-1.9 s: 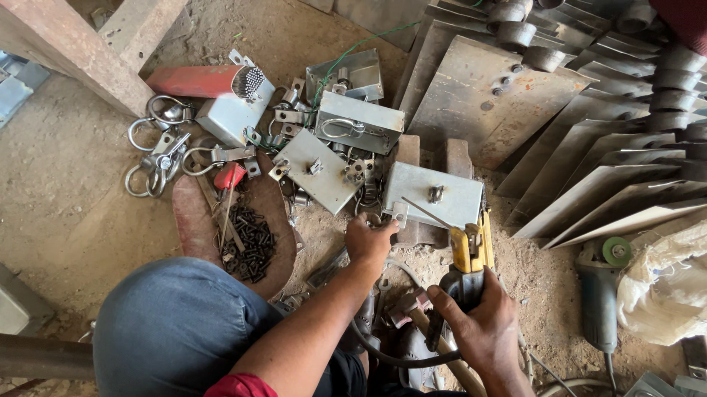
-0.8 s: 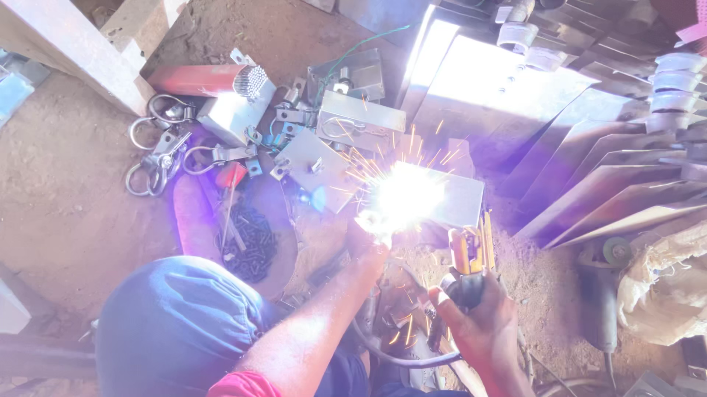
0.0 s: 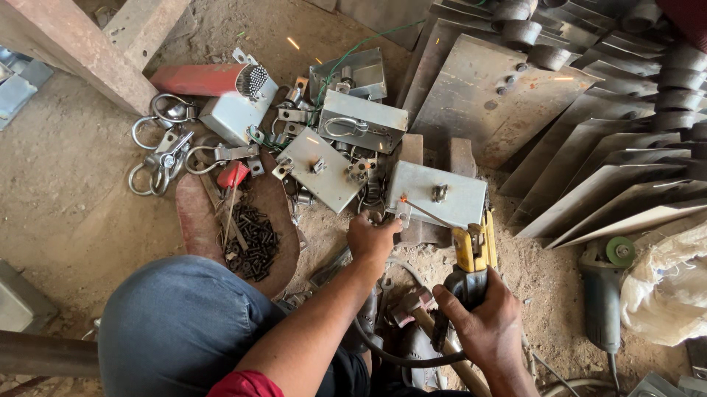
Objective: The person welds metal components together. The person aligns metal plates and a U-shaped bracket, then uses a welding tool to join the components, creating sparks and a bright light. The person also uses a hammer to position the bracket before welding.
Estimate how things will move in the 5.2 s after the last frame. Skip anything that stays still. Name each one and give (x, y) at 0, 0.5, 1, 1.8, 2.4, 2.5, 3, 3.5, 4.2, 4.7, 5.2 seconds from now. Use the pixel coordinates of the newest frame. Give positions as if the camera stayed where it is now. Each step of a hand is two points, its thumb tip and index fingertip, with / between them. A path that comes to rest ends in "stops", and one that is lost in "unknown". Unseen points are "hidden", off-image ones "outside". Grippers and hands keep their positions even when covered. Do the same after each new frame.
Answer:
yellow and black welding electrode holder: (471, 270) (492, 265) (471, 269) (469, 269) (471, 270) (468, 270) (469, 274) (495, 269) (484, 274) (478, 275) (470, 286)
left hand: (400, 223)/(385, 223) (398, 224)/(383, 222) (400, 221)/(385, 221) (388, 213)/(377, 209) (397, 220)/(381, 219) (397, 219)/(380, 219) (391, 220)/(374, 212) (399, 221)/(382, 222) (399, 221)/(379, 217) (407, 234)/(400, 233) (423, 312)/(439, 330)
right hand: (439, 292)/(461, 291) (461, 281)/(474, 289) (441, 290)/(462, 290) (439, 291)/(454, 286) (442, 289)/(462, 287) (437, 292)/(458, 290) (438, 296)/(453, 298) (453, 284)/(472, 282) (446, 290)/(469, 284) (443, 288)/(465, 288) (434, 299)/(459, 303)

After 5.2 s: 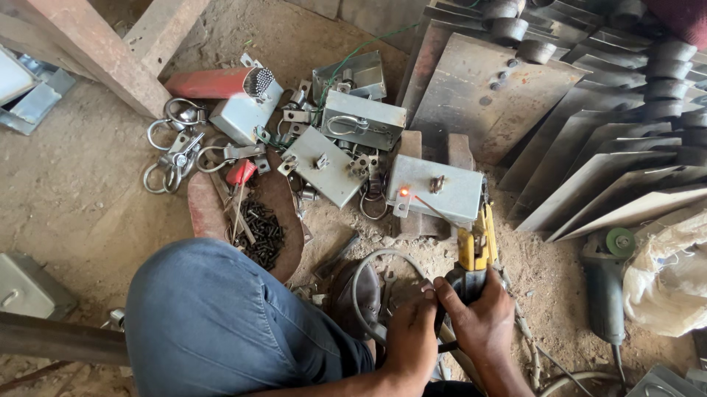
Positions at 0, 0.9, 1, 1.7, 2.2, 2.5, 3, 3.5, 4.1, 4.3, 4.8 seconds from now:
yellow and black welding electrode holder: (473, 269) (472, 271) (472, 272) (473, 274) (477, 277) (474, 275) (473, 274) (487, 270) (455, 281) (439, 281) (442, 282)
left hand: (427, 295)/(444, 313) (436, 301)/(447, 298) (435, 301)/(446, 299) (439, 305)/(453, 304) (443, 307)/(455, 309) (442, 307)/(453, 309) (438, 306)/(448, 305) (445, 307)/(456, 303) (438, 306)/(442, 292) (442, 310)/(443, 295) (450, 308)/(450, 299)
right hand: (438, 283)/(463, 287) (439, 282)/(464, 282) (438, 282)/(466, 285) (439, 285)/(462, 283) (447, 287)/(467, 288) (442, 288)/(465, 286) (440, 285)/(465, 284) (450, 283)/(469, 281) (428, 293)/(454, 291) (416, 300)/(447, 281) (419, 297)/(448, 276)

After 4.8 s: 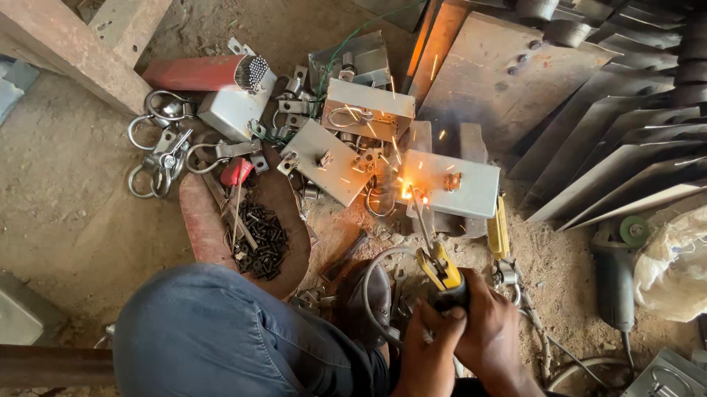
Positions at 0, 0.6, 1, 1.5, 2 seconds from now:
left hand: (455, 310)/(454, 298) (454, 308)/(455, 299) (453, 308)/(453, 296) (467, 311)/(446, 283) (460, 308)/(451, 291)
right hand: (423, 301)/(453, 277) (423, 299)/(449, 286) (421, 304)/(446, 292) (432, 297)/(463, 277) (425, 300)/(462, 271)

